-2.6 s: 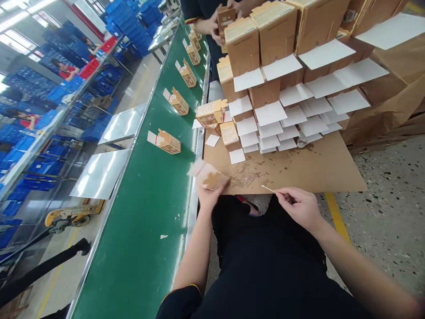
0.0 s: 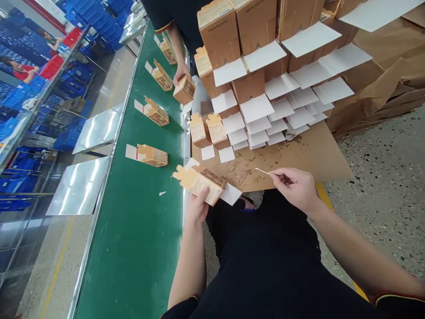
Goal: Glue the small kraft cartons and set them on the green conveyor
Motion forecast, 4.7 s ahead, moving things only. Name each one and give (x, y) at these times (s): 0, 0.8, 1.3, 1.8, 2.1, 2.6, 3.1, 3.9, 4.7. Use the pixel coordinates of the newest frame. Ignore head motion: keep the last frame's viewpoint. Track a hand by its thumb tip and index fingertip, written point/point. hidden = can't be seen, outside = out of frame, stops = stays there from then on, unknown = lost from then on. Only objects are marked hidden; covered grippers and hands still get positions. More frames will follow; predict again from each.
thin glue swab: (263, 172) (262, 179) (266, 182) (274, 175) (278, 167) (294, 135) (239, 180) (263, 178) (264, 174)
small kraft carton: (201, 183) (217, 177) (189, 155) (144, 118) stops
small kraft carton: (199, 130) (199, 130) (199, 130) (199, 130) (199, 130) (182, 156) (202, 168) (215, 176) (146, 190)
left hand: (208, 184)/(204, 173) (232, 181)/(208, 177) unknown
right hand: (269, 174)/(265, 178) (269, 181)/(266, 186) (274, 185)/(272, 190) (281, 178)/(279, 181) (285, 170)/(284, 174) (294, 134)/(301, 142) (248, 183)/(246, 189) (270, 181)/(267, 185) (270, 176)/(269, 179)

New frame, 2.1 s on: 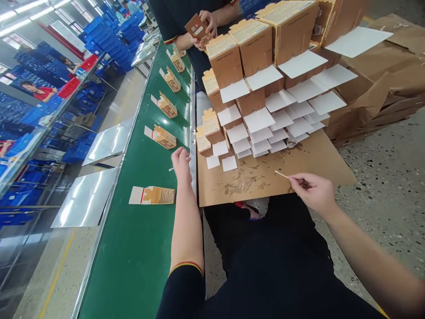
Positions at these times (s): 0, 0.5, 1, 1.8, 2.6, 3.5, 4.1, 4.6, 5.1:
thin glue swab: (282, 175) (295, 143) (244, 188) (268, 186) (269, 182) (306, 171) (294, 144) (234, 194) (260, 189)
small kraft carton: (203, 143) (189, 166) (210, 177) (222, 184) (155, 199) (158, 159) stops
small kraft carton: (212, 127) (212, 127) (212, 127) (212, 127) (212, 127) (202, 116) (207, 181) (208, 181) (215, 187)
left hand: (184, 150)/(181, 151) (193, 172)/(191, 168) (220, 182)/(209, 173) (235, 190)/(222, 182) (174, 197)/(157, 199) (203, 114)/(201, 119) (218, 187)/(204, 178) (221, 187)/(208, 180) (230, 192)/(214, 184)
right hand: (289, 177)/(288, 181) (295, 143)/(302, 150) (253, 191)/(251, 197) (275, 188)/(272, 192) (275, 184)/(274, 186) (313, 176)/(311, 176) (296, 152)/(295, 156) (238, 195)/(240, 203) (269, 191)/(268, 196)

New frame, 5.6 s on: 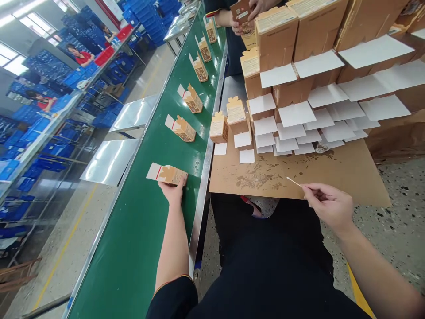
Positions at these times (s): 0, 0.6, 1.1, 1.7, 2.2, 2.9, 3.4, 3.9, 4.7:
thin glue swab: (295, 183) (342, 189) (332, 174) (325, 150) (257, 184) (287, 189) (299, 186) (307, 189) (286, 171)
small kraft carton: (171, 175) (213, 80) stops
small kraft carton: (218, 128) (218, 128) (209, 134) (225, 163) (230, 165) (209, 174) (204, 106) stops
small kraft carton: (236, 115) (236, 115) (236, 115) (236, 115) (236, 115) (236, 115) (236, 115) (232, 131) (223, 162)
left hand: (184, 175)/(164, 176) (180, 168)/(169, 166) (210, 140)/(207, 140) (233, 170)/(221, 159) (239, 176)/(222, 165) (219, 175)/(203, 170) (173, 182)/(150, 183) unknown
right hand: (301, 187)/(300, 190) (346, 196)/(346, 195) (340, 181)/(335, 180) (324, 158)/(320, 162) (265, 187)/(262, 195) (292, 192)/(291, 195) (305, 189)/(303, 193) (314, 193)/(311, 194) (293, 176)/(288, 180)

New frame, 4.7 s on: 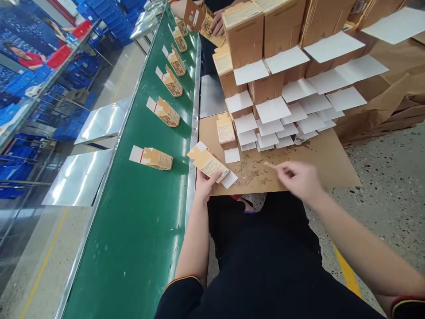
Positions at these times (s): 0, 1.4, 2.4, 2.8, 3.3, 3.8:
thin glue swab: (270, 166) (271, 186) (306, 150) (302, 141) (246, 184) (274, 188)
small kraft carton: (209, 164) (165, 184) (157, 170) stops
small kraft carton: (226, 132) (226, 132) (224, 150) (223, 158) (223, 160) (231, 173)
left hand: (220, 172)/(210, 162) (179, 182)/(153, 185) unknown
right hand: (277, 170)/(273, 174) (277, 189)/(275, 193) (310, 155)/(309, 159) (301, 144)/(305, 150) (249, 185)/(250, 194) (281, 190)/(278, 195)

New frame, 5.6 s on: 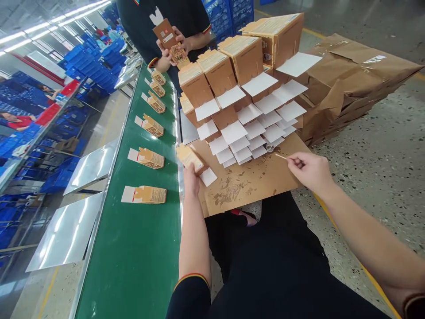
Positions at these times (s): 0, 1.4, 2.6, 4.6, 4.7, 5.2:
thin glue swab: (282, 157) (257, 197) (269, 176) (273, 181) (277, 182) (280, 180)
small kraft carton: (191, 159) (211, 188) (142, 147) stops
small kraft carton: hidden (198, 144) (200, 146) (146, 216) (147, 174) (147, 174)
left hand: (195, 163)/(192, 159) (230, 195)/(214, 187) (201, 144)/(200, 145) (157, 218)/(130, 227) (152, 214)/(128, 221) (202, 166)/(198, 153)
right hand: (285, 160)/(286, 164) (263, 197)/(262, 202) (275, 177)/(274, 181) (278, 184)/(279, 187) (281, 184)/(281, 188) (285, 183)/(284, 186)

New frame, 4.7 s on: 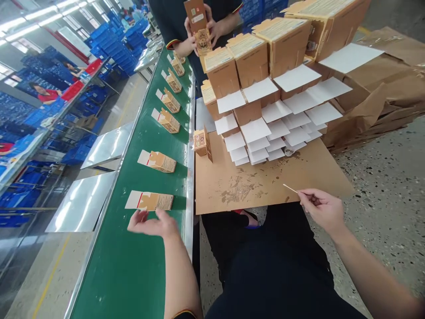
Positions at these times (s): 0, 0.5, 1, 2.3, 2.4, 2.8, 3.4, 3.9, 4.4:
thin glue swab: (291, 189) (296, 188) (293, 152) (258, 209) (261, 208) (263, 204) (302, 187) (293, 151) (238, 196)
small kraft carton: (201, 143) (203, 143) (207, 160) (221, 180) (207, 184) (157, 197) (156, 183) stops
small kraft carton: hidden hidden hidden (211, 150) (211, 150) (211, 150) (211, 150) (205, 167) (214, 175)
left hand: (159, 199)/(137, 202) (212, 159)/(210, 146) (205, 160)/(204, 160) (236, 187)/(216, 175) (221, 185)/(202, 178) (175, 194)/(153, 195) (182, 175)/(178, 171) (206, 170)/(204, 163) (223, 184)/(210, 175)
right hand: (296, 191)/(295, 195) (302, 192)/(299, 195) (296, 153)/(297, 160) (264, 210)/(263, 217) (267, 209)/(266, 215) (268, 206)/(268, 209) (310, 191)/(308, 194) (295, 149)/(301, 158) (242, 198)/(244, 206)

